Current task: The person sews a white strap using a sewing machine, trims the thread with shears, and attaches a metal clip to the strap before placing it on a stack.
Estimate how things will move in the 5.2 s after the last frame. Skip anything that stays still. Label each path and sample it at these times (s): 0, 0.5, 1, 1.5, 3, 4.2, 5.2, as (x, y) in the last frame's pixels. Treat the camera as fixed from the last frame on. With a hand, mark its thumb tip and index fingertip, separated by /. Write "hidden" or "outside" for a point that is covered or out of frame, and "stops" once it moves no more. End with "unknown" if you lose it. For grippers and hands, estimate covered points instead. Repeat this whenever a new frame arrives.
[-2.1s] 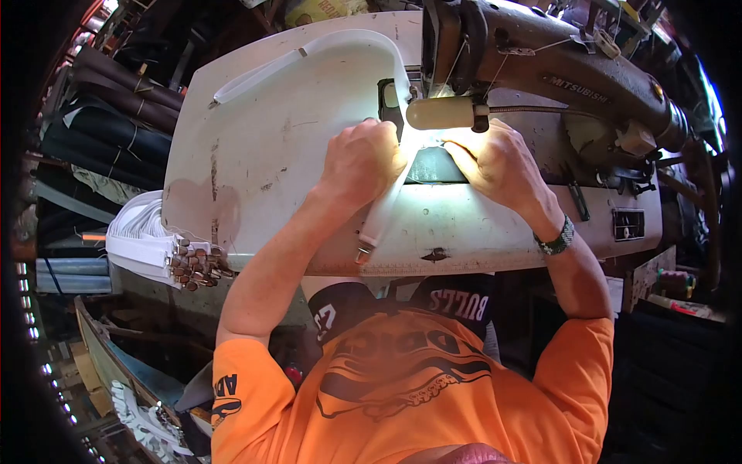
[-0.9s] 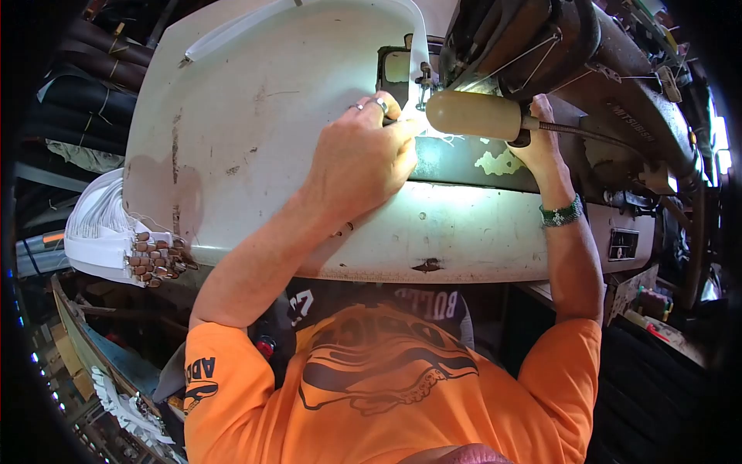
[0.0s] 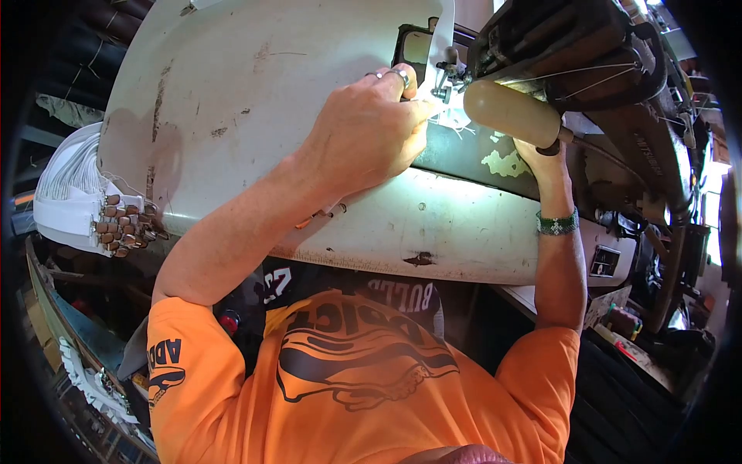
white strap with metal clips: (436, 67) (436, 66) (433, 63) (431, 64) (427, 84) (431, 99) (432, 93)
left hand: (417, 122)/(412, 118) (417, 126)/(410, 121) (418, 126)/(412, 121) (421, 137)/(417, 132) (413, 107)/(433, 63) (426, 118)/(423, 86) (409, 147)/(432, 120)
right hand: (500, 124)/(520, 104) (500, 125)/(517, 105) (500, 125)/(515, 104) (505, 125)/(520, 110) (687, 241)/(689, 228) (459, 162)/(464, 125) (462, 161)/(461, 129)

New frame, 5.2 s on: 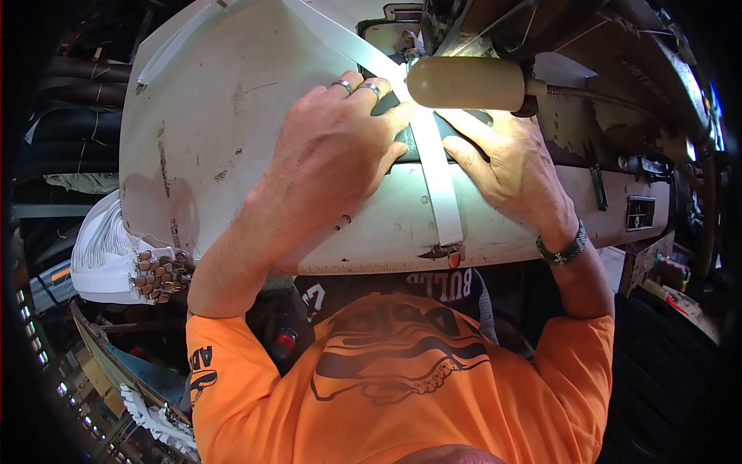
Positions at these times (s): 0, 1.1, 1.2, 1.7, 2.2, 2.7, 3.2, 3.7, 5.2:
white strap with metal clips: (400, 84) (399, 78) (398, 79) (401, 78) (401, 74) (400, 72) (399, 71) (393, 69) (390, 88)
left hand: (393, 145)/(407, 111) (406, 155)/(408, 111) (406, 155)/(406, 111) (404, 157)/(393, 112) (401, 160)/(396, 110) (399, 162)/(399, 104) (394, 146)/(390, 102) (379, 50)/(386, 45) (403, 99)/(394, 69)
right hand: (451, 144)/(444, 111) (453, 142)/(446, 108) (453, 142)/(446, 110) (453, 142)/(445, 109) (453, 141)/(446, 108) (454, 141)/(444, 108) (675, 127)/(678, 97) (430, 182)/(427, 144) (459, 109)/(464, 82)

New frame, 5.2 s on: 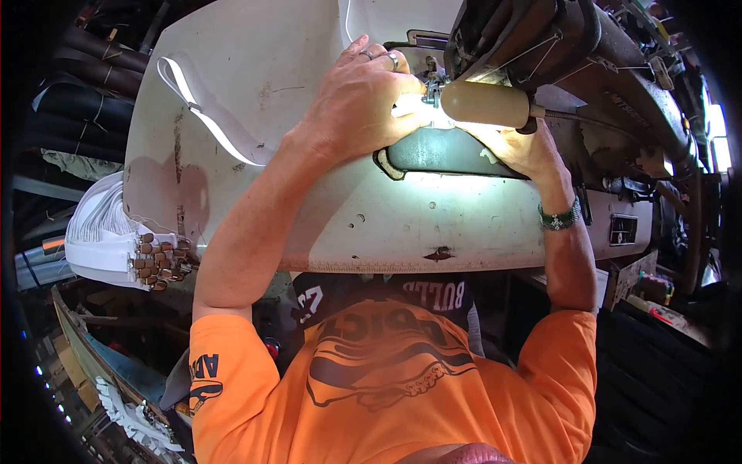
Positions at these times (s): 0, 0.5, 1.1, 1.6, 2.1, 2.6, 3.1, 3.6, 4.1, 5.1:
white strap with metal clips: (408, 104) (410, 97) (412, 94) (415, 93) (421, 94) (370, 48) (351, 46) (351, 27) (377, 31) (379, 68)
left hand: (421, 115)/(415, 88) (416, 107)/(415, 86) (418, 104)/(415, 80) (414, 103)/(406, 85) (412, 98)/(403, 83) (361, 62)/(361, 41) (341, 64)/(334, 38) (350, 76)/(348, 35) (365, 62)/(364, 31) (370, 65)/(358, 79)
right hand: (466, 129)/(471, 106) (468, 125)/(474, 104) (486, 138)/(490, 117) (684, 113)/(674, 108) (698, 138)/(689, 118) (695, 128)/(684, 121) (611, 187)/(610, 176) (486, 88)/(488, 73) (499, 85)/(501, 71) (501, 71)/(506, 61)

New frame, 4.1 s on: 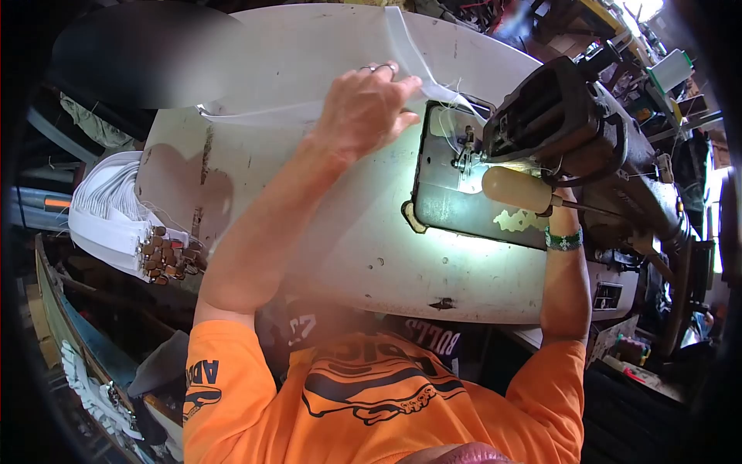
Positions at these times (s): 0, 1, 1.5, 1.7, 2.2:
white strap with metal clips: (427, 88) (423, 125) (424, 126) (419, 128) (353, 88)
left hand: (410, 115)/(415, 85) (417, 122)/(400, 130) (408, 145)/(407, 125) (411, 148)/(419, 121) (330, 119)/(334, 51)

